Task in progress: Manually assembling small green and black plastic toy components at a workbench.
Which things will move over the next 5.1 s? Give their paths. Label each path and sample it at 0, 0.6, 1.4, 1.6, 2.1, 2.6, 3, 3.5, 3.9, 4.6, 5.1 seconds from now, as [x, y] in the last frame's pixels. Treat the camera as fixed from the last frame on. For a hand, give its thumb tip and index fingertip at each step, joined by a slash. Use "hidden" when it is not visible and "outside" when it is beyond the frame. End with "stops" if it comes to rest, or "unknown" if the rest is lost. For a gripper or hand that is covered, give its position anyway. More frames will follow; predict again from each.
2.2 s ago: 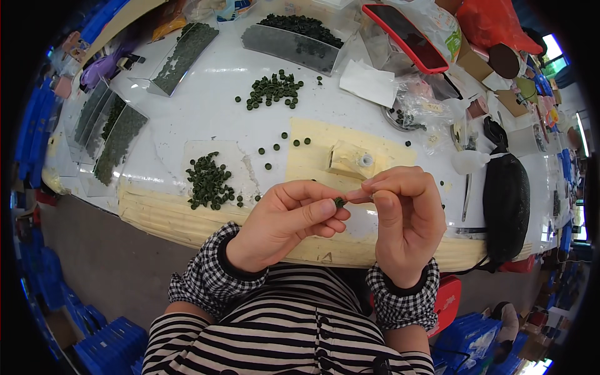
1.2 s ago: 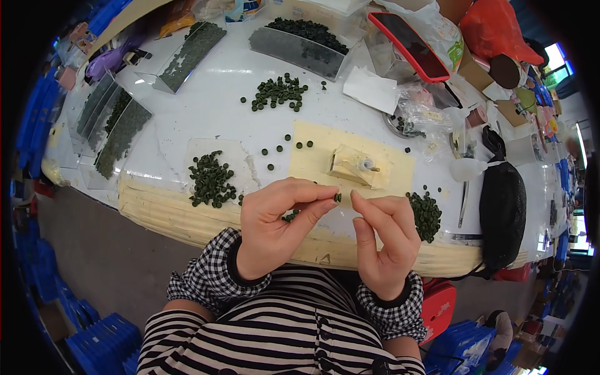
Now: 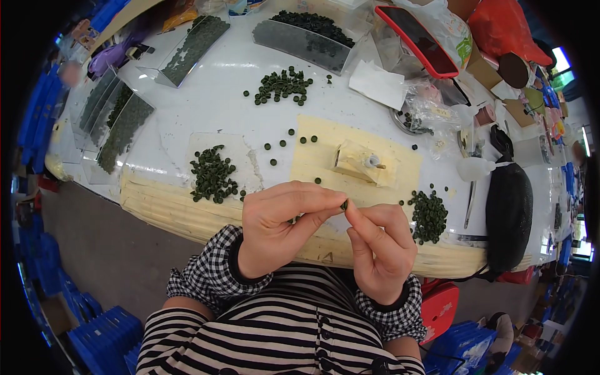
small green toy wheel: [344, 205] [345, 206] [344, 208] [344, 208] [339, 212] [333, 215] [333, 215] [333, 215] hidden hidden hidden
green toy wheel half: hidden hidden hidden hidden hidden hidden hidden hidden [339, 203] [342, 212] [347, 217]
green toy wheel half: hidden hidden hidden hidden hidden hidden hidden [378, 215] [368, 219] [361, 215] [353, 215]
left hand: [330, 208]/[342, 195] [333, 211]/[342, 196] [332, 213]/[340, 198] [332, 213]/[340, 198] [325, 216]/[336, 206] [301, 202]/[304, 193] [300, 210]/[296, 205] [300, 198]/[302, 189] [329, 203]/[341, 196] [334, 216]/[345, 201] [334, 223]/[345, 206]
right hand: [346, 227]/[347, 203] [345, 230]/[348, 203] [344, 230]/[346, 207] [344, 230]/[346, 207] [407, 209]/[413, 198] [408, 204]/[413, 202] [402, 210]/[405, 201] [377, 220]/[381, 211] [366, 226]/[369, 212] [358, 223]/[365, 212] [349, 224]/[358, 213]

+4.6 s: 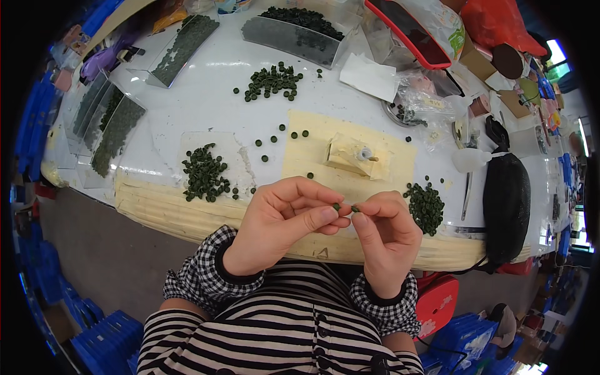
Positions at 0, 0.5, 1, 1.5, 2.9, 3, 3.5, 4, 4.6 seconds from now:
green toy wheel half: [355, 209] [346, 209] [346, 207] [347, 207] [346, 209] [346, 208] [345, 208] [345, 205] [343, 202]
right hand: [352, 217]/[359, 206] [343, 218]/[352, 207] [342, 224]/[348, 205] [343, 226]/[348, 205] [341, 227]/[344, 206] [342, 227]/[346, 206] [341, 226]/[343, 207] [341, 224]/[343, 204] [341, 221]/[344, 201]

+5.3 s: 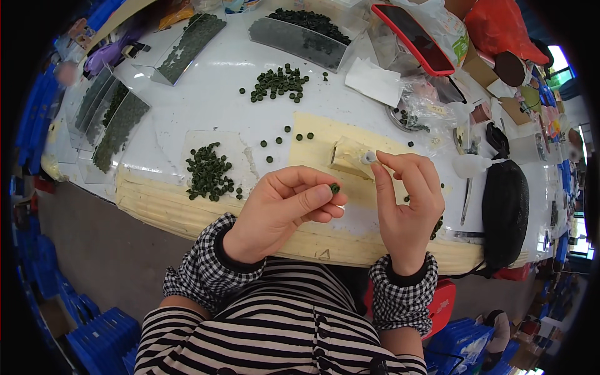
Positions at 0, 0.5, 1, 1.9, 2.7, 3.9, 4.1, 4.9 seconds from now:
wooden-handled glue needle: [377, 160] [373, 191] [368, 188] [376, 161] stops
green toy wheel half: [334, 188] [336, 192] [334, 190] [331, 187] [335, 194] [302, 186] [301, 188] [323, 191]
green toy wheel half: [336, 188] [338, 192] [336, 190] [334, 187] [338, 194] [303, 186] [302, 188] [323, 190]
right hand: [378, 170]/[384, 156] [384, 191]/[387, 179] [376, 189]/[376, 176] [377, 183]/[382, 162] [340, 216]/[340, 189] [309, 207]/[318, 206] [320, 210]/[328, 209] [401, 215]/[408, 213]

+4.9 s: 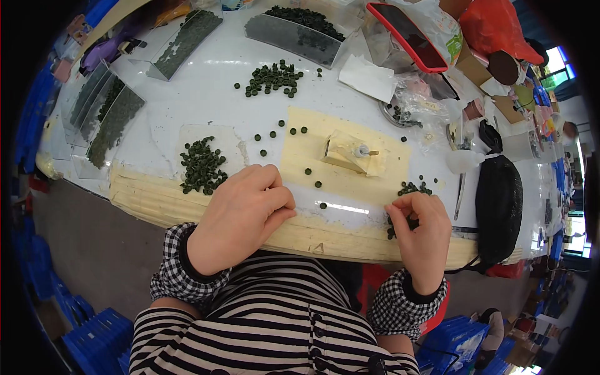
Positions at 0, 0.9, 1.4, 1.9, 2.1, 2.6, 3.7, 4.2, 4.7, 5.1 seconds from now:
green toy wheel half: hidden hidden [332, 189] [340, 198] stops
green toy wheel half: hidden [362, 210] [356, 205] [353, 197] [349, 199] [348, 199] stops
left hand: [290, 216]/[285, 207] [314, 193]/[324, 187] [323, 192]/[338, 178] [328, 209]/[341, 189] stops
right hand: [395, 209]/[403, 208] [355, 216]/[363, 205] [351, 213]/[358, 202] [351, 210]/[352, 195] [349, 208]/[352, 195] [348, 209]/[353, 198] [347, 216]/[347, 197] [348, 220]/[348, 198] [344, 222]/[344, 203] [346, 220]/[348, 198]

